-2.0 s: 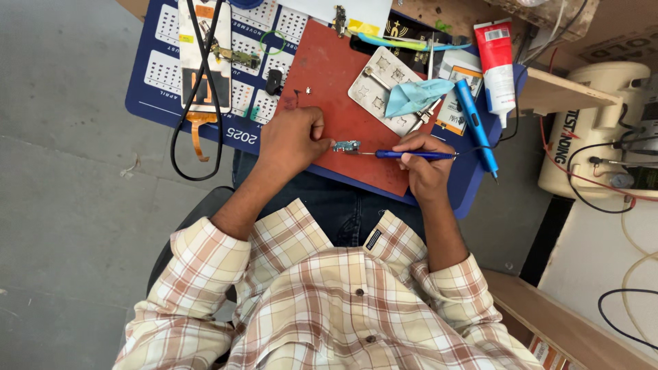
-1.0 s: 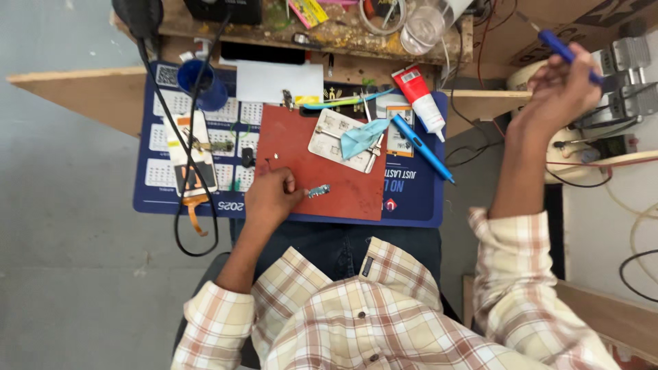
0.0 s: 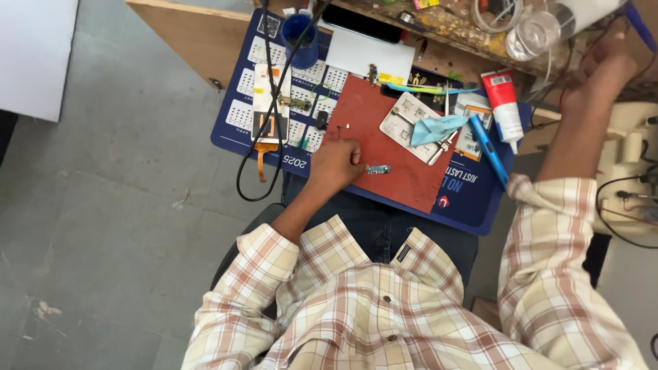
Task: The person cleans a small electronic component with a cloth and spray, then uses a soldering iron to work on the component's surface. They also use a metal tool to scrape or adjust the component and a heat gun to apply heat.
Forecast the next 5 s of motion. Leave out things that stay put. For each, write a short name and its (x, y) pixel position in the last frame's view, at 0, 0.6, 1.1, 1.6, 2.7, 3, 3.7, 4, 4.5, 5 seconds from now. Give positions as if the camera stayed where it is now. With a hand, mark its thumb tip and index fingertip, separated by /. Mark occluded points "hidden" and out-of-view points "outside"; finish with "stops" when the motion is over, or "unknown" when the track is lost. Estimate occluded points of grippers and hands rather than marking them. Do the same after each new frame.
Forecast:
blue-handled soldering iron: (640, 26) hidden hidden hidden (634, 52) (634, 52) hidden hidden hidden hidden
light blue cloth: (435, 129) (427, 134) (442, 148) (371, 170) (373, 177) (372, 182) (440, 147) (456, 116) stops
left hand: (365, 168)/(351, 161) (334, 144)/(339, 127) (351, 154)/(347, 149) (363, 169)/(353, 165) (360, 174)/(348, 172) (361, 175)/(348, 172) (363, 168)/(349, 162) (359, 168)/(347, 164) (336, 106)/(330, 100) (255, 39)/(252, 49)
right hand: (622, 32)/(605, 40) (429, 140)/(446, 127) (440, 142)/(446, 138) (365, 184)/(370, 166) (375, 196)/(370, 177) (378, 201)/(369, 185) (437, 157)/(441, 149) (440, 151)/(448, 133) (375, 183)/(395, 150) (378, 187)/(396, 154)

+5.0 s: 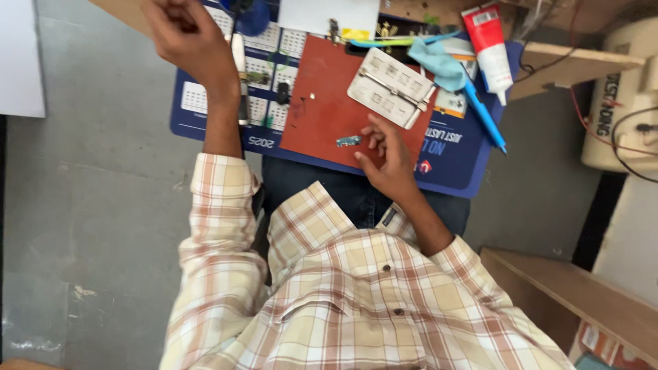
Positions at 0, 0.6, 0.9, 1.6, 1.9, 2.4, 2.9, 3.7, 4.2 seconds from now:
blue plastic jar: (248, 14) (247, 31) (268, 53) (337, 131) (336, 131) (341, 135) (340, 134) (312, 114) (333, 135)
thin flat metal blade: hidden hidden hidden (356, 154) (351, 149) (377, 143) (356, 139) (396, 144) (358, 145)
left hand: outside/(187, 13) (261, 29)/(212, 11) unknown
right hand: (359, 154)/(374, 115) (358, 150)/(364, 121) (360, 152)/(362, 130) (354, 170)/(367, 164) (363, 160)/(366, 155) (406, 143)/(412, 150) (379, 152)/(384, 155) (417, 149)/(423, 160) (383, 158)/(392, 169)

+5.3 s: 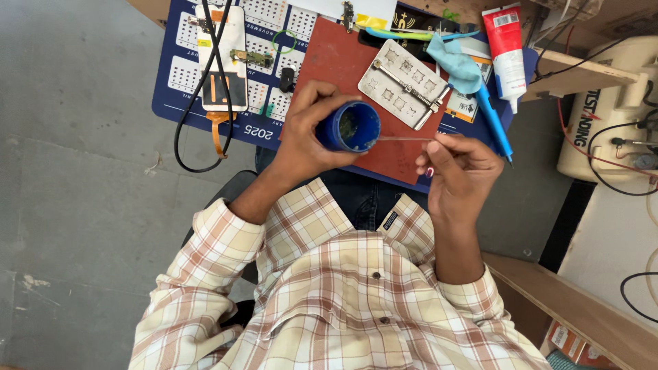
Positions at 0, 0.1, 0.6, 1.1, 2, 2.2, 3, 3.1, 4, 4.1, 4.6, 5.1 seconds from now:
blue plastic jar: (350, 126) (349, 126) (342, 112) (335, 107) (337, 107) (337, 106) (337, 108) (337, 108) (338, 103) (337, 104) (330, 97) (262, 27)
thin flat metal blade: (403, 139) (404, 137) (404, 130) (380, 139) (375, 138) (376, 137) (377, 134) (377, 134) (398, 124) (398, 124) (402, 124) (412, 109)
left hand: (364, 151)/(358, 100) (364, 151)/(359, 100) (354, 135)/(344, 85) (344, 122)/(341, 81) (352, 121)/(348, 84) (349, 121)/(348, 84) (355, 125)/(348, 85) (355, 126)/(348, 85) (345, 129)/(338, 78) (344, 128)/(337, 77) (351, 122)/(329, 72) (299, 44)/(240, 7)
right hand: (433, 143)/(439, 138) (433, 143)/(438, 137) (428, 145)/(434, 137) (399, 154)/(406, 148) (391, 153)/(395, 147) (393, 151)/(395, 144) (399, 146)/(398, 142) (398, 147)/(395, 144) (422, 142)/(414, 145) (424, 142)/(416, 145) (426, 143)/(416, 144) (434, 129)/(424, 129)

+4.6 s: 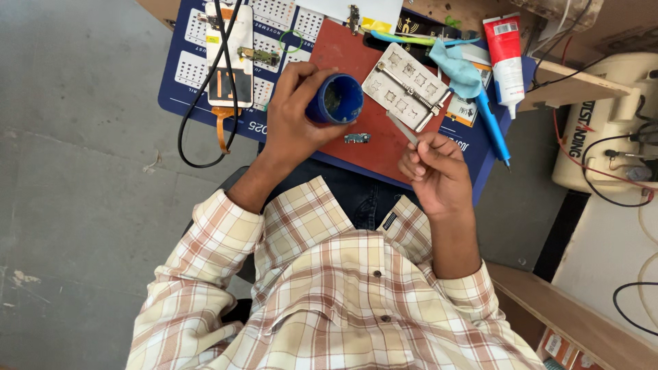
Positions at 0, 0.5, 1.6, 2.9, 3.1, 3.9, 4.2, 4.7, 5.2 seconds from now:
blue plastic jar: (334, 99) (271, 29) outside hidden hidden hidden hidden hidden hidden
thin flat metal blade: (403, 127) (413, 113) (407, 135) (363, 160) (362, 160) (359, 158) stops
left hand: (353, 123)/(334, 74) (306, 46)/(251, 9) (278, 33)/outside (339, 134)/(336, 133) stops
right hand: (426, 146)/(416, 147) (434, 132)/(424, 132) (418, 154)/(415, 154) (369, 173)/(373, 174) (369, 174)/(373, 174) stops

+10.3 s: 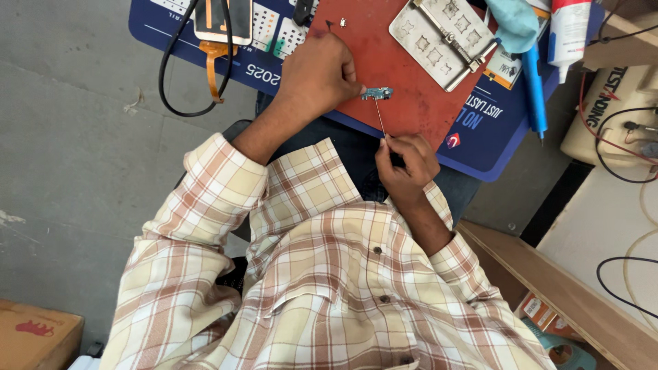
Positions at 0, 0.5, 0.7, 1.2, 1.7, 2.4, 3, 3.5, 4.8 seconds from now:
light blue cloth: (516, 25) (516, 25) (516, 25) (516, 25) (516, 25) (516, 25) (516, 25) (516, 25) (501, 65)
thin flat metal blade: (380, 117) (378, 117) (378, 117) (380, 118) (381, 118) (378, 117) (398, 3) outside hidden
left hand: (360, 92)/(343, 88) (359, 92)/(344, 89) (359, 92)/(344, 88) (357, 92)/(344, 88) (357, 92)/(343, 89) (358, 92)/(343, 89) (368, 84)/(351, 81) (374, 83)/(354, 87) (368, 70)/(343, 89)
right hand: (384, 138)/(389, 143) (383, 137)/(388, 142) (383, 137)/(387, 141) (384, 138)/(389, 142) (384, 137)/(389, 143) (383, 138)/(388, 137) (421, 48)/(419, 38) outside (518, 58)/(519, 80)

